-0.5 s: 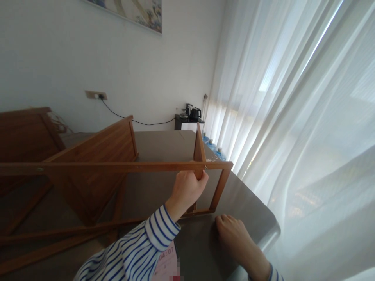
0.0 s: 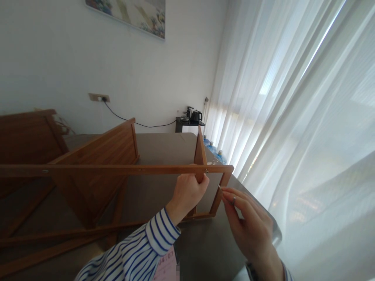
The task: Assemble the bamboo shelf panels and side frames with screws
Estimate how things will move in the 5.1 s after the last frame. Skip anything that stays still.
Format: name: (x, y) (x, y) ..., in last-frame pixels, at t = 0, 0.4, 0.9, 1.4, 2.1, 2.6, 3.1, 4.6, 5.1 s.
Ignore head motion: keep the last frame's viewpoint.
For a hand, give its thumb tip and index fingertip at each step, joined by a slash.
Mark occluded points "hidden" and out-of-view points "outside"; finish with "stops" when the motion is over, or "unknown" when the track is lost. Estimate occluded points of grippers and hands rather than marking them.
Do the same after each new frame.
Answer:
small metal hex key: (227, 194) (213, 183) (213, 182) (212, 183) (211, 183) (206, 178) stops
right hand: (226, 204)/(222, 199) (214, 193)/(207, 184) (214, 191)/(208, 184) (213, 187)/(211, 180) (210, 184)/(206, 183) (209, 195)/(203, 174) (206, 192)/(200, 186) (212, 196)/(209, 184) (203, 197)/(201, 186)

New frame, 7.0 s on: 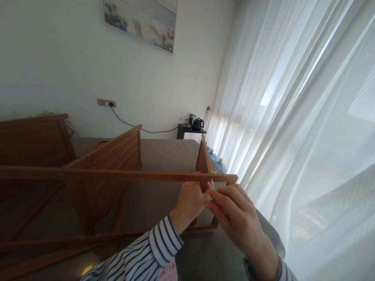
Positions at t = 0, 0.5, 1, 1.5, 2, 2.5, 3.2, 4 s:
right hand: (211, 205)/(207, 195) (222, 198)/(218, 190) (219, 209)/(213, 197) (222, 208)/(215, 195) (213, 203)/(210, 191) (213, 201)/(209, 192) (221, 207)/(214, 194) (212, 205)/(209, 194)

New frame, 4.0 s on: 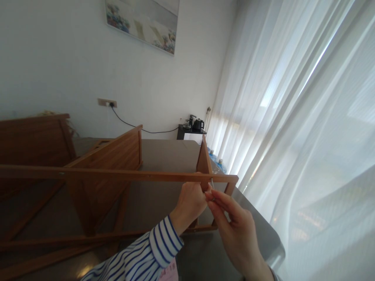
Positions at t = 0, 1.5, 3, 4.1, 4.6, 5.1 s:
right hand: (213, 206)/(210, 194) (216, 206)/(213, 195) (216, 203)/(214, 203) (218, 196)/(216, 215) (219, 194)/(213, 214) (218, 194)/(217, 216)

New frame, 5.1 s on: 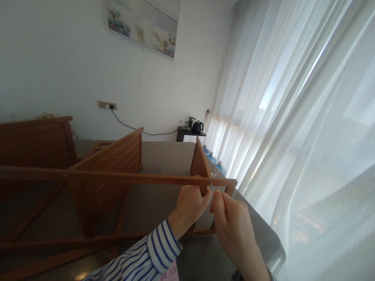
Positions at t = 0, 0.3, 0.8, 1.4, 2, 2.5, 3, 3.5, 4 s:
bamboo shelf frame with panels: (112, 183) (112, 184) (113, 184) (111, 184) (112, 183) (116, 184) (110, 192) (104, 185) (99, 180)
small metal hex key: (213, 189) (212, 189) (212, 189) (212, 190) (217, 239) (221, 240) (220, 244) (219, 247) (219, 247)
left hand: (206, 189)/(205, 192) (206, 189)/(205, 191) (206, 189)/(205, 191) (207, 191)/(205, 194) (206, 188)/(202, 195) (209, 192)/(202, 194) (129, 239)/(121, 245) outside outside
right hand: (218, 195)/(217, 217) (218, 194)/(217, 218) (217, 193)/(216, 219) (216, 196)/(219, 220) (219, 245)/(220, 259) (219, 248)/(223, 254) (215, 219)/(216, 210) (206, 210)/(207, 210) (200, 204)/(201, 202)

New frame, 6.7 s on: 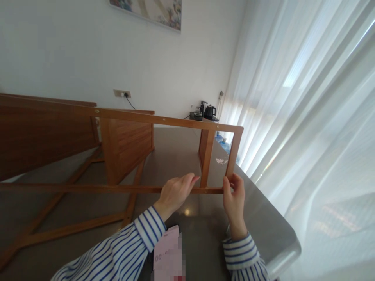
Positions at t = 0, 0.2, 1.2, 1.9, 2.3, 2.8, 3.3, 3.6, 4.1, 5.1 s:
bamboo shelf frame with panels: (126, 148) (126, 149) (122, 147) (114, 147) (113, 148) (112, 148) (120, 149) (121, 143) stops
small metal screw: (199, 177) (199, 179) (195, 172) hidden hidden hidden (193, 218) (202, 212) (221, 199) (211, 199)
left hand: (196, 182)/(191, 182) (196, 183)/(194, 182) (191, 178)/(193, 173) (195, 206)/(193, 206) (192, 218)/(196, 206) (190, 197)/(183, 193) (195, 196)/(183, 193) (199, 196)/(182, 190) (202, 198)/(184, 191) (198, 194)/(187, 191)
right hand: (228, 180)/(231, 176) (215, 189)/(214, 184) (209, 195)/(209, 188) (210, 195)/(210, 187) (210, 194)/(210, 188) (210, 195)/(210, 186) (198, 219)/(200, 220) (202, 222)/(201, 226) (231, 206)/(224, 199) (213, 210)/(209, 208)

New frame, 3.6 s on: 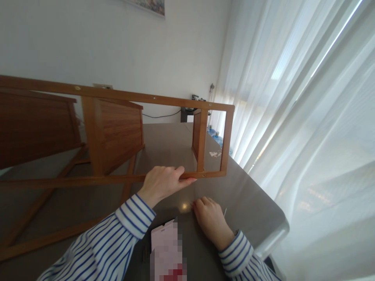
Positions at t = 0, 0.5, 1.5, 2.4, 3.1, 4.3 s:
small metal screw: (196, 195) (213, 180) (204, 182) (201, 182) (203, 179) (207, 182)
left hand: (193, 181)/(177, 177) (196, 181)/(179, 177) (192, 178)/(182, 177) (189, 178)/(194, 167) (193, 180)/(194, 165) (194, 181)/(188, 175)
right hand: (197, 205)/(196, 209) (221, 185)/(216, 180) (206, 191)/(203, 190) (198, 191)/(194, 188) (204, 185)/(198, 174) (210, 189)/(207, 187)

